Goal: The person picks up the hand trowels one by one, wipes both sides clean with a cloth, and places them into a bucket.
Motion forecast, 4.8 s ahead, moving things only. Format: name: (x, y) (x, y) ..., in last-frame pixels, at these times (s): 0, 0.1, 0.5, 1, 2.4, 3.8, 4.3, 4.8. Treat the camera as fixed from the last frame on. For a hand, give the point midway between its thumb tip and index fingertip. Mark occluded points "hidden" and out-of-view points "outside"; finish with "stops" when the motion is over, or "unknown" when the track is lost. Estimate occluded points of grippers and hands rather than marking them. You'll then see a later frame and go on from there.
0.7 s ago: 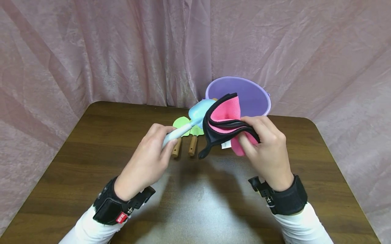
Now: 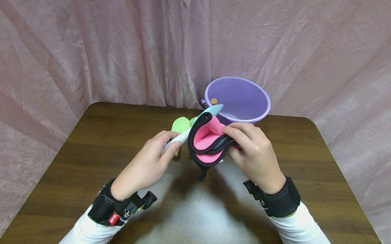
light blue hand trowel with white handle: (189, 131) (188, 133) (189, 138) (195, 134) (197, 129) (196, 132) (190, 137) (191, 136)
pink cloth with black trim: (210, 140) (209, 142) (211, 142) (219, 137) (244, 121) (219, 134) (211, 140) (213, 140)
left hand: (180, 140) (181, 141) (186, 148) (182, 146) (179, 141) (181, 143) stops
right hand: (225, 133) (226, 134) (227, 132) (233, 126) (249, 120) (231, 128) (220, 135) (224, 132)

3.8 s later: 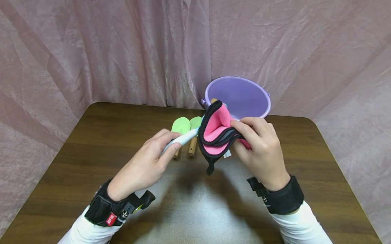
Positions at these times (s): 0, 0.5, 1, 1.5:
pink cloth with black trim: (219, 134) (211, 140) (213, 140) (225, 131)
right hand: (231, 128) (220, 135) (225, 132) (237, 124)

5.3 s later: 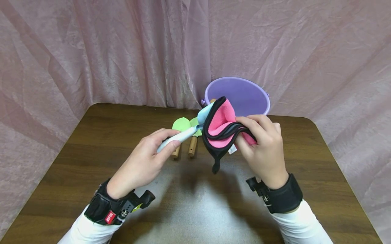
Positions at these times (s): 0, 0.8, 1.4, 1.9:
pink cloth with black trim: (224, 129) (241, 120) (236, 121) (225, 128)
right hand: (235, 124) (247, 118) (243, 120) (235, 125)

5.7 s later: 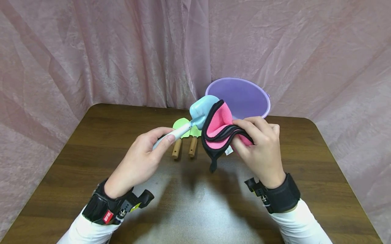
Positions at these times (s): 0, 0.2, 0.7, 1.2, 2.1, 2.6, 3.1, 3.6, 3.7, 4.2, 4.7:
light blue hand trowel with white handle: (191, 124) (190, 124) (188, 123) (188, 123) (190, 125) (191, 126) (193, 126) (193, 128) (193, 129) (188, 132) (176, 129)
pink cloth with black trim: (221, 132) (217, 136) (207, 143) (211, 142) (230, 128) (234, 125) (232, 126) (227, 132) (226, 134) (219, 142) (219, 138)
left hand: (175, 135) (174, 134) (173, 134) (172, 134) (174, 135) (174, 136) (175, 136) (175, 138) (175, 138) (169, 139) (157, 135)
right hand: (232, 127) (226, 130) (215, 139) (222, 134) (240, 122) (241, 121) (238, 124) (232, 128) (231, 129) (226, 134) (227, 134)

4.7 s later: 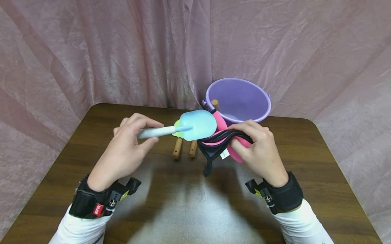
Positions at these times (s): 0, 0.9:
light blue hand trowel with white handle: (177, 129) (168, 123)
left hand: (159, 134) (150, 129)

